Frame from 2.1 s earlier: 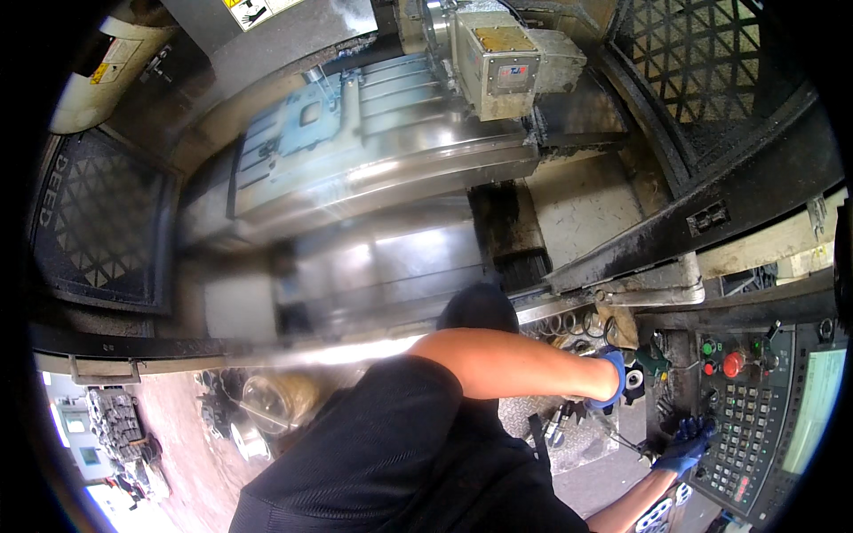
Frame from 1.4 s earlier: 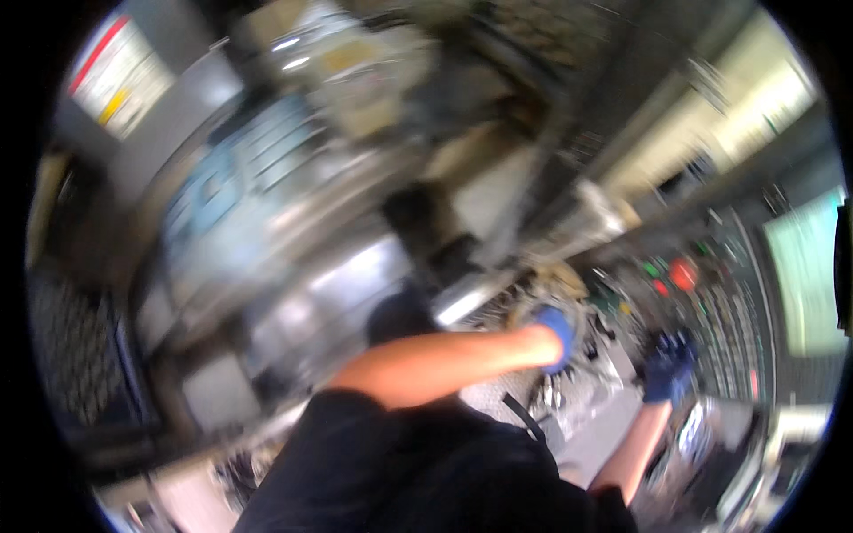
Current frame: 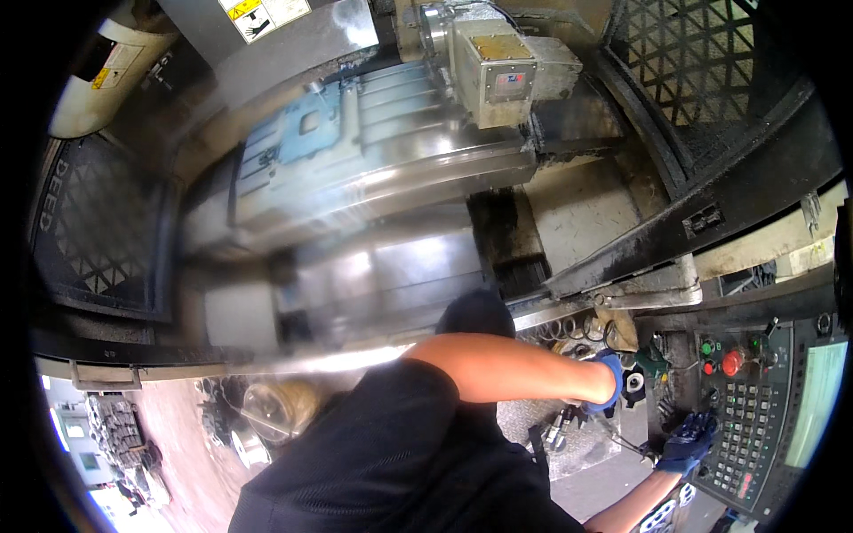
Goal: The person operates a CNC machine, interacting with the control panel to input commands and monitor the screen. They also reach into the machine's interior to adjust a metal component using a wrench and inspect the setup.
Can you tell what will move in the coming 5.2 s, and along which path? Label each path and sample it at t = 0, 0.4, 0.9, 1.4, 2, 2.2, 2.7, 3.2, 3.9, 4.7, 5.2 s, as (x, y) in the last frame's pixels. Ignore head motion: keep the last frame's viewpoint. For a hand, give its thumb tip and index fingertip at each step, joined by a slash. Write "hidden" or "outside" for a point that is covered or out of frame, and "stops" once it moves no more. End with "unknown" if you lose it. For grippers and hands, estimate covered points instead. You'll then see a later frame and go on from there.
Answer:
right hand: (707, 427)/(710, 413) (695, 419)/(703, 411) (696, 420)/(701, 414) (699, 424)/(706, 413) (695, 419)/(703, 413) (697, 423)/(703, 415) (688, 423)/(694, 414) (694, 424)/(706, 414) (697, 428)/(707, 418) (709, 424)/(702, 427) (707, 423)/(702, 424)

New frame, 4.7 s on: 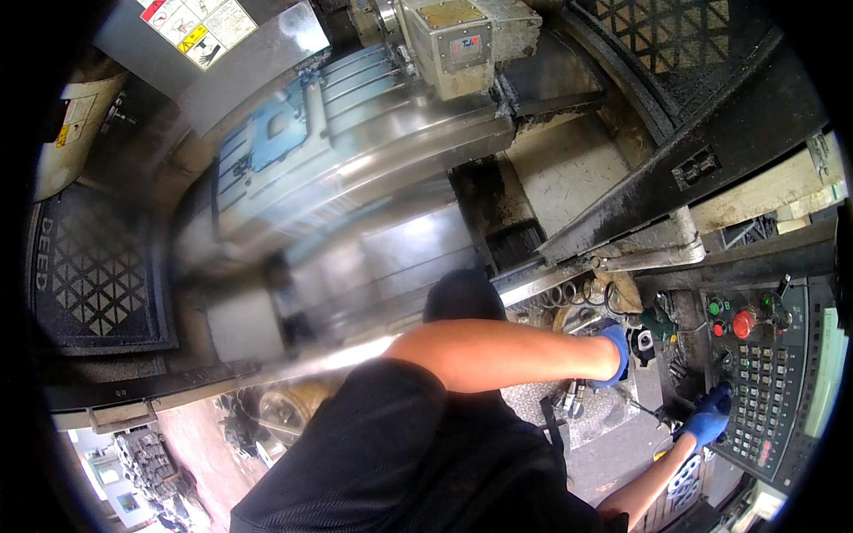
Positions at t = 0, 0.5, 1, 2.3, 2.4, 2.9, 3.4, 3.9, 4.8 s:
left hand: (590, 377)/(603, 370) (589, 376)/(602, 367) (588, 373)/(591, 366) (578, 372)/(581, 353) (580, 373)/(577, 357) (585, 377)/(596, 366) stops
right hand: (725, 388)/(718, 390) (724, 387)/(718, 387) (719, 401)/(721, 391) (708, 398)/(696, 379) (713, 396)/(711, 377) (725, 387)/(720, 372) stops

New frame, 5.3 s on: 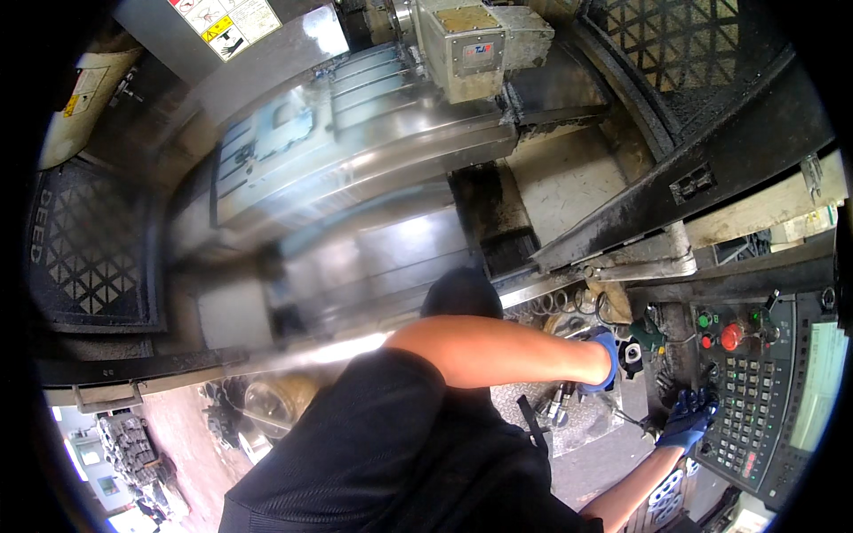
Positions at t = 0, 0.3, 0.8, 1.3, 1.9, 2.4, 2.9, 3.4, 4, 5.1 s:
left hand: (580, 386)/(594, 375) (579, 388)/(597, 377) (577, 389)/(592, 377) (580, 382)/(585, 372) (569, 380)/(582, 356) (569, 379)/(583, 357) (578, 383)/(586, 373) stops
right hand: (714, 400)/(711, 388) (716, 402)/(711, 389) (715, 401)/(711, 390) (715, 402)/(708, 387) (700, 425)/(692, 432) (702, 419)/(686, 415) (712, 402)/(709, 391) (712, 401)/(699, 389) stops

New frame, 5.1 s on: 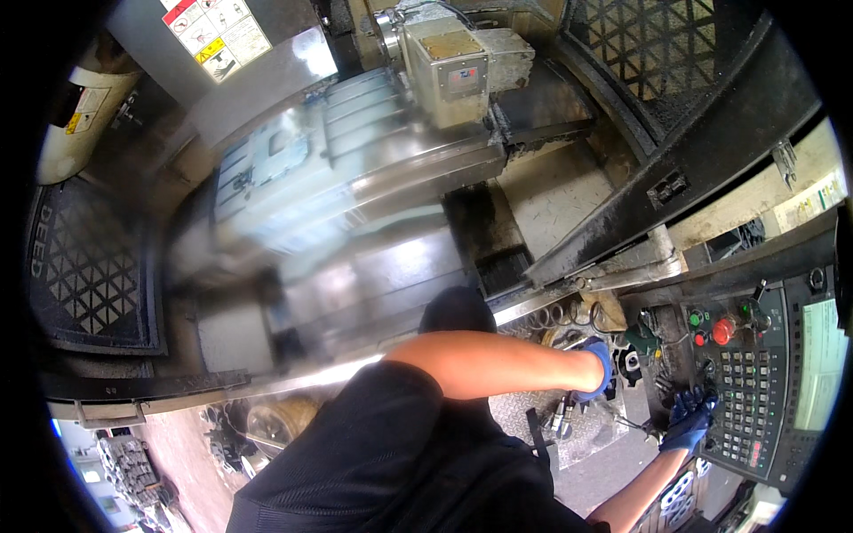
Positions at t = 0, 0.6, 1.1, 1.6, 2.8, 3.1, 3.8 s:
black rotary control knob: (710, 406) (711, 405) (711, 405) (711, 406) (711, 405) (711, 406) (696, 391)
left hand: (575, 393)/(582, 382) (578, 390)/(585, 382) (575, 390)/(586, 384) (578, 391)/(585, 382) (576, 392)/(583, 382) (573, 395)/(583, 384) (567, 389)/(571, 367)
right hand: (715, 397)/(699, 387) (715, 396)/(699, 387) (716, 398)/(700, 389) (715, 397)/(698, 388) (714, 398)/(696, 389) (712, 396)/(697, 387) (700, 386)/(687, 380)

